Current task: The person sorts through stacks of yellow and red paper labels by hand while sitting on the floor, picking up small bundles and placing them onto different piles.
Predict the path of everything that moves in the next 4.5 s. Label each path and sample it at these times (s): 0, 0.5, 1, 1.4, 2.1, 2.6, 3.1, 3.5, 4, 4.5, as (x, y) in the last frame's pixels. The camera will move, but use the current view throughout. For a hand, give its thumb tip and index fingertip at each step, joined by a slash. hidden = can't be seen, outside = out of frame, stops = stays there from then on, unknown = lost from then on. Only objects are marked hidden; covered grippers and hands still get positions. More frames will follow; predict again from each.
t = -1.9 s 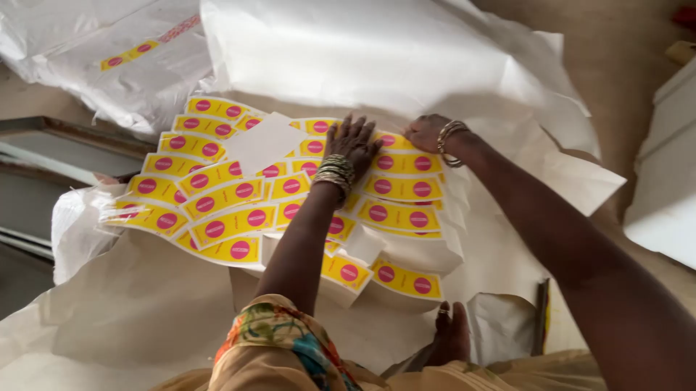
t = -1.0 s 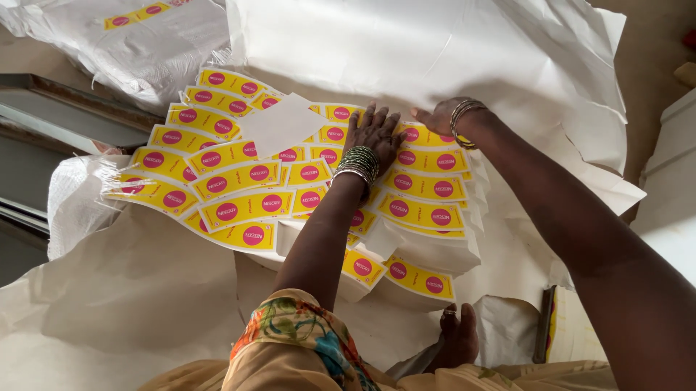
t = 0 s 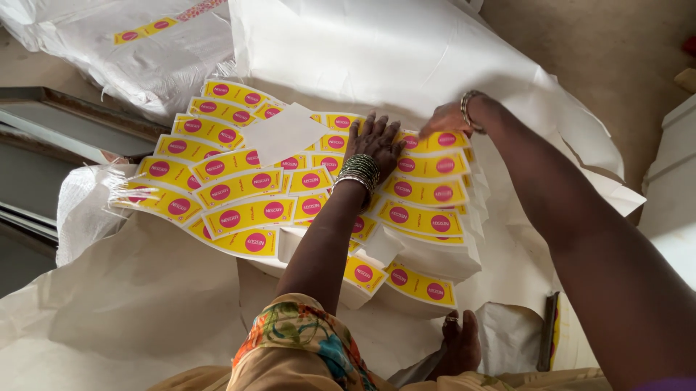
bundle of yellow and red paper labels: (430, 177) (430, 184) (421, 191) (429, 189) (429, 184) (423, 197) (417, 184) (424, 186) stops
left hand: (404, 141)/(397, 121) (405, 141)/(396, 121) (401, 141)/(395, 122) (404, 138)/(400, 121) (393, 139)/(391, 125) (391, 141)/(387, 129) stops
right hand: (418, 142)/(429, 146) (405, 123)/(425, 129) (418, 140)/(423, 131) (410, 127)/(435, 152) (414, 115)/(430, 144) (409, 144)/(418, 146) (412, 129)/(422, 140) (413, 125)/(425, 148) (416, 120)/(429, 148) (410, 127)/(425, 148)

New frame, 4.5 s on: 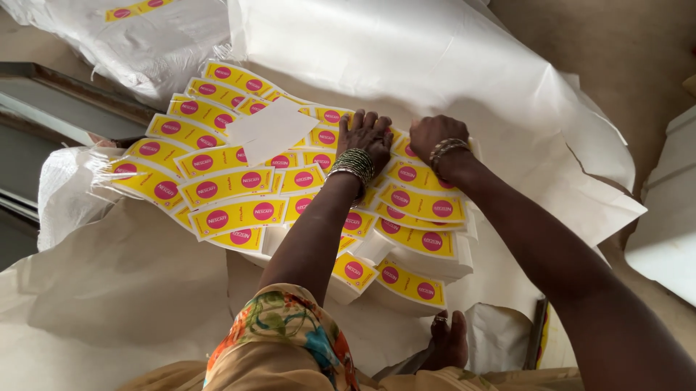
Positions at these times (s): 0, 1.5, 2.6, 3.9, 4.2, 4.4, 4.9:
bundle of yellow and red paper labels: (423, 182) (412, 181) (415, 172) (419, 177) (405, 189) (406, 187) (415, 177)
left hand: (390, 133)/(387, 121) (397, 124)/(389, 118) (394, 120)/(389, 120) (400, 112)/(395, 113) (403, 106)/(389, 126) (400, 105)/(382, 123) (397, 93)/(383, 120)
right hand: (412, 120)/(427, 142) (409, 115)/(419, 137) (420, 111)/(425, 139) (408, 124)/(422, 144) (401, 119)/(408, 145) (398, 111)/(408, 138) (403, 111)/(409, 131)

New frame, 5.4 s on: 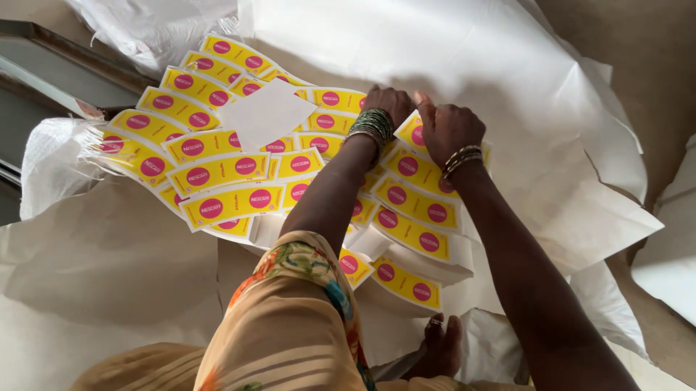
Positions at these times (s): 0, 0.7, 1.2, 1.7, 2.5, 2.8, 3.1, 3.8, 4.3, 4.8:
bundle of yellow and red paper labels: (424, 177) (437, 171) (482, 155) (603, 174) (528, 358) (536, 356) (544, 355) (613, 376) (593, 346) (575, 366)
left hand: (418, 100)/(403, 107) (393, 138)/(395, 114) (395, 134)/(399, 114) (414, 111)/(416, 90) (478, 363)/(483, 356) (474, 341)/(478, 339) (448, 309)/(443, 310) (532, 321)/(535, 325) (535, 325)/(528, 293) (523, 332)/(536, 314)
right hand: (420, 95)/(435, 128) (437, 155)/(439, 146) (508, 148)/(525, 152) (627, 184)/(635, 170) (567, 368)/(563, 350) (575, 368)/(578, 355) (612, 384)/(607, 360) outside/(650, 371) outside/(650, 384) (592, 367)/(576, 341)

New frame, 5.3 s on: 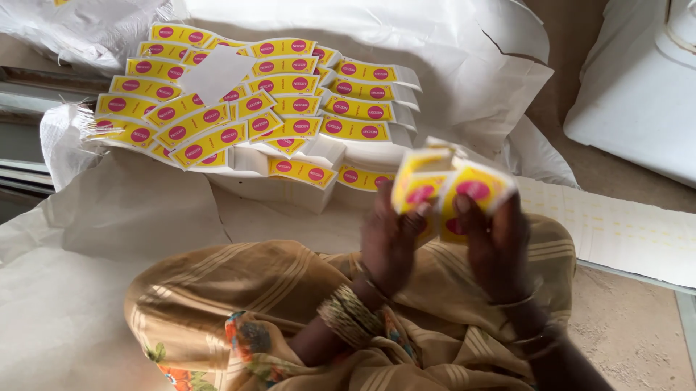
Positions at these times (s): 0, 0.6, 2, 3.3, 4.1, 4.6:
bundle of yellow and red paper labels: (451, 193) (438, 210) (328, 211) (361, 96) (335, 96) (325, 109)
left hand: (426, 200)/(413, 185) (434, 240)/(409, 185) (318, 199)/(318, 188) (347, 106)/(345, 66) (330, 125)/(318, 103) (316, 135)/(303, 88)
right hand: (469, 192)/(472, 180) (442, 254)/(440, 213) (422, 199)/(425, 187) (366, 117)/(370, 86) (328, 105)/(319, 51) (336, 133)/(331, 77)

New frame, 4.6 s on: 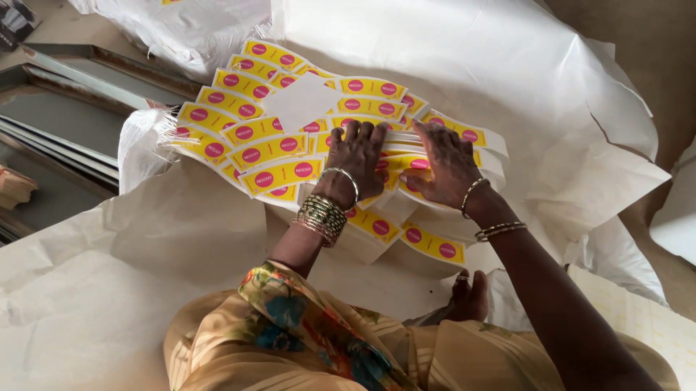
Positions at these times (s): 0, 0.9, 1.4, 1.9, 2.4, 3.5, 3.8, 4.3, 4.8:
bundle of yellow and red paper labels: (400, 152) (406, 157) (403, 158) (401, 161) (413, 151) (409, 143) (414, 157) (428, 156) (410, 157)
left hand: (382, 176)/(382, 125) (391, 172)/(378, 141) (380, 174)/(374, 139) (381, 171)/(387, 136) (407, 151)/(409, 121) (394, 172)/(384, 145) (393, 165)/(379, 135) (394, 164)/(383, 137) (380, 170)/(382, 138)
right hand: (405, 179)/(415, 120) (435, 172)/(464, 125) (424, 174)/(437, 110) (418, 179)/(410, 133) (416, 171)/(419, 133) (426, 154)/(423, 104) (443, 167)/(445, 137) (534, 131)/(501, 121) (413, 181)/(441, 110)

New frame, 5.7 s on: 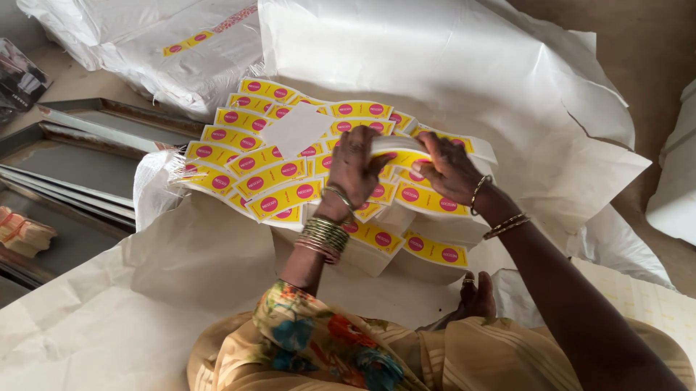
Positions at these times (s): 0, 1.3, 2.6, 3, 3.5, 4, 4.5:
bundle of yellow and red paper labels: (398, 152) (426, 141) (520, 209) (527, 214) outside outside hidden
left hand: (391, 157)/(378, 133) (400, 168)/(390, 140) (497, 223)/(490, 211) (504, 218)/(503, 205) (466, 289)/(446, 280) (394, 378)/(382, 372) (444, 309)/(427, 303)
right hand: (413, 165)/(414, 139) (458, 146)/(448, 115) (530, 213)/(530, 182) (542, 228)/(546, 215) outside outside (649, 208)/(655, 203)

